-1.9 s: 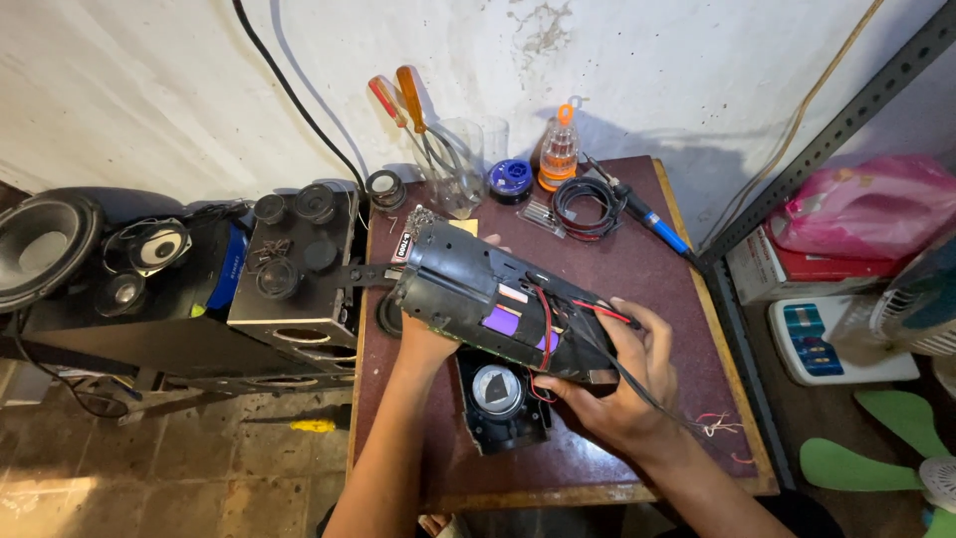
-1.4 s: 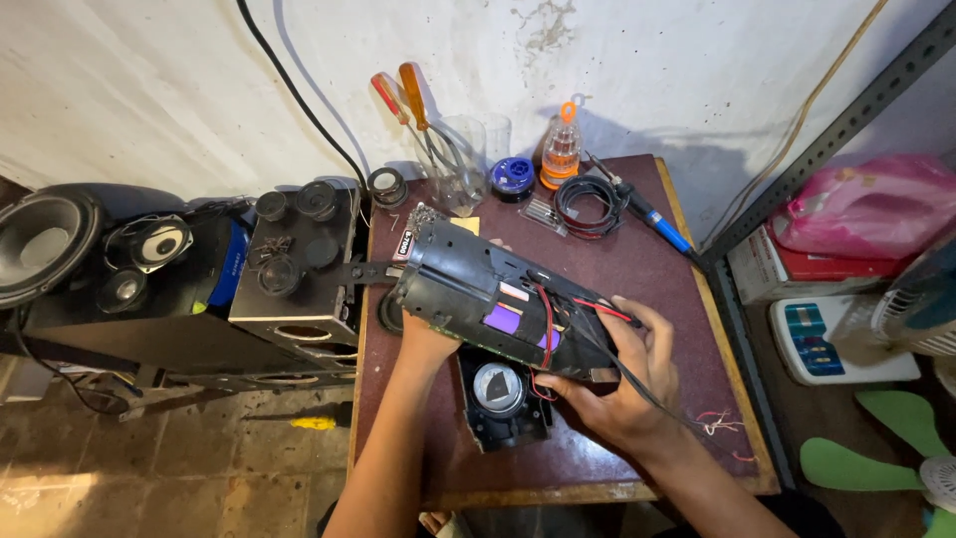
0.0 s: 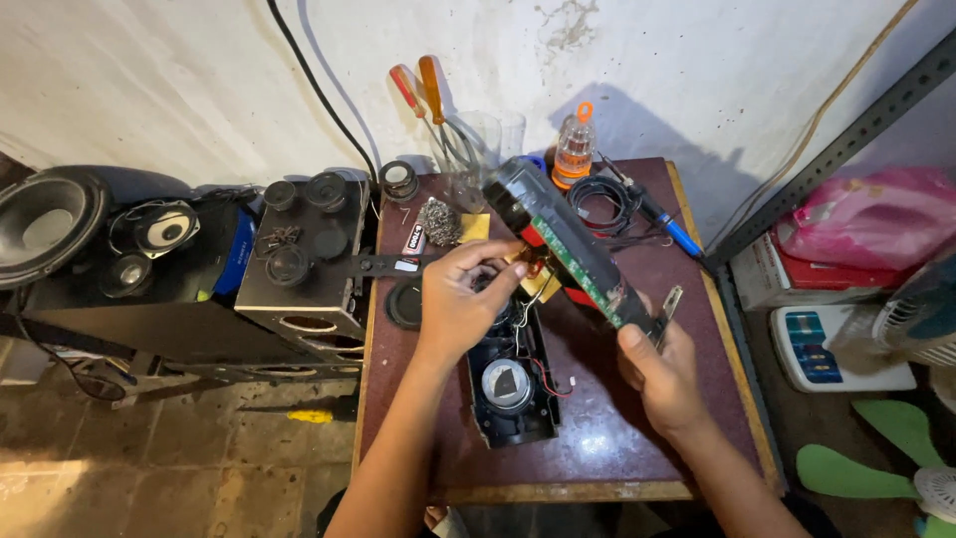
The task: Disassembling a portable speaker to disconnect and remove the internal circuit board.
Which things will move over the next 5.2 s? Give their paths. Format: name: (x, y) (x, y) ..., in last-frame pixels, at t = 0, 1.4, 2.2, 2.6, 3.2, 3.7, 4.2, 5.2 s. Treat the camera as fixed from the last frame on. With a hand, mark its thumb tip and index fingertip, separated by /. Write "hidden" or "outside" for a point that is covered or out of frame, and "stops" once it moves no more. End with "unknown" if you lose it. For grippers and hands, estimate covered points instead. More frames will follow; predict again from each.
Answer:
black speaker housing half with battery and wires: (569, 248) (557, 251) (557, 247) (560, 246) (560, 246) (576, 256) (524, 308) (476, 339)
green and tan circuit board: (539, 281) (535, 281) (535, 278) (535, 272) (536, 273) (539, 275) (532, 289) (516, 324)
left hand: (524, 268)/(519, 246) (521, 268)/(526, 249) (519, 267)/(527, 251) (519, 268)/(505, 247) (517, 263)/(510, 250) (494, 260)/(500, 235) (426, 232)/(470, 223) (464, 259)/(469, 220)
right hand: (625, 325)/(620, 329) (652, 288)/(637, 328) (650, 287)/(637, 322) (648, 290)/(631, 311) (656, 284)/(623, 306) (616, 332)/(634, 278) (546, 396)/(624, 340) (482, 479)/(457, 462)

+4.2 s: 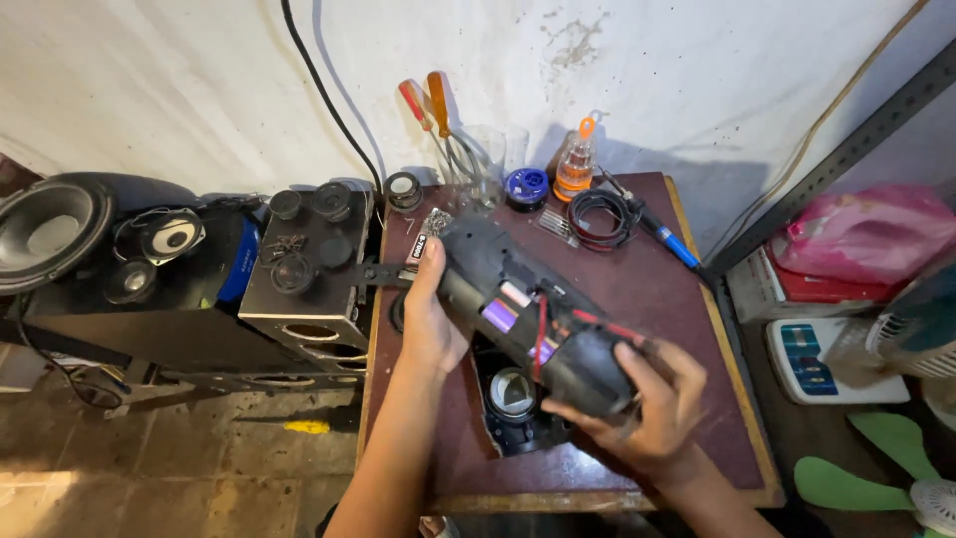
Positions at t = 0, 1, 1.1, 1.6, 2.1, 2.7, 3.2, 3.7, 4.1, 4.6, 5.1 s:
black speaker housing half with battery and wires: (530, 317) (485, 347) (483, 345) (484, 346) (488, 339) (487, 328) (501, 313) (501, 317) (526, 314) stops
green and tan circuit board: (538, 299) (524, 332) (523, 333) (523, 328) (525, 319) (522, 297) (529, 280) (526, 288) (543, 282) stops
left hand: (436, 242)/(477, 234) (473, 269)/(477, 231) (475, 272)/(479, 232) (472, 266)/(472, 232) (473, 262)/(467, 236) (459, 255)/(439, 234) (465, 251)/(436, 237) (458, 260)/(430, 244) (438, 260)/(414, 223) (501, 391)/(509, 395) (463, 382)/(472, 391)
right hand: (551, 405)/(629, 349) (490, 486)/(466, 469) (495, 465)/(463, 473) (499, 451)/(470, 465) (514, 447)/(484, 451) (534, 427)/(544, 389) (533, 413)/(594, 339) (541, 405)/(569, 361) (565, 397)/(583, 354) stops

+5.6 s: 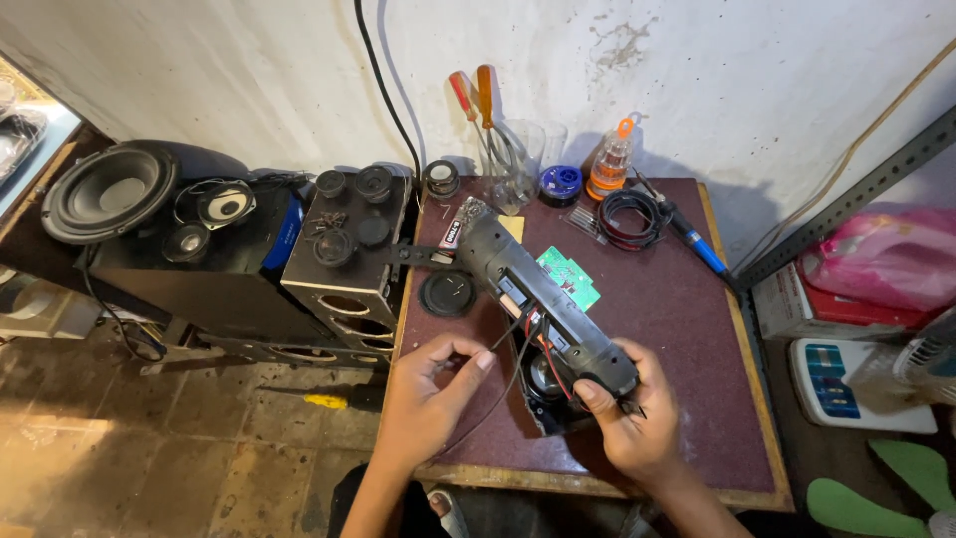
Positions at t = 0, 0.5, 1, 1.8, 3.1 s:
black speaker housing half with battery and wires: (544, 303) (545, 304) (544, 304) (547, 303) (576, 283)
left hand: (484, 356)/(489, 366) (485, 355)/(488, 366) (484, 355)/(487, 364) (419, 335)/(470, 331) (498, 289)/(484, 246)
right hand: (586, 386)/(609, 348) (586, 386)/(607, 346) (586, 388)/(606, 349) (589, 384)/(609, 345) (639, 349)/(640, 321)

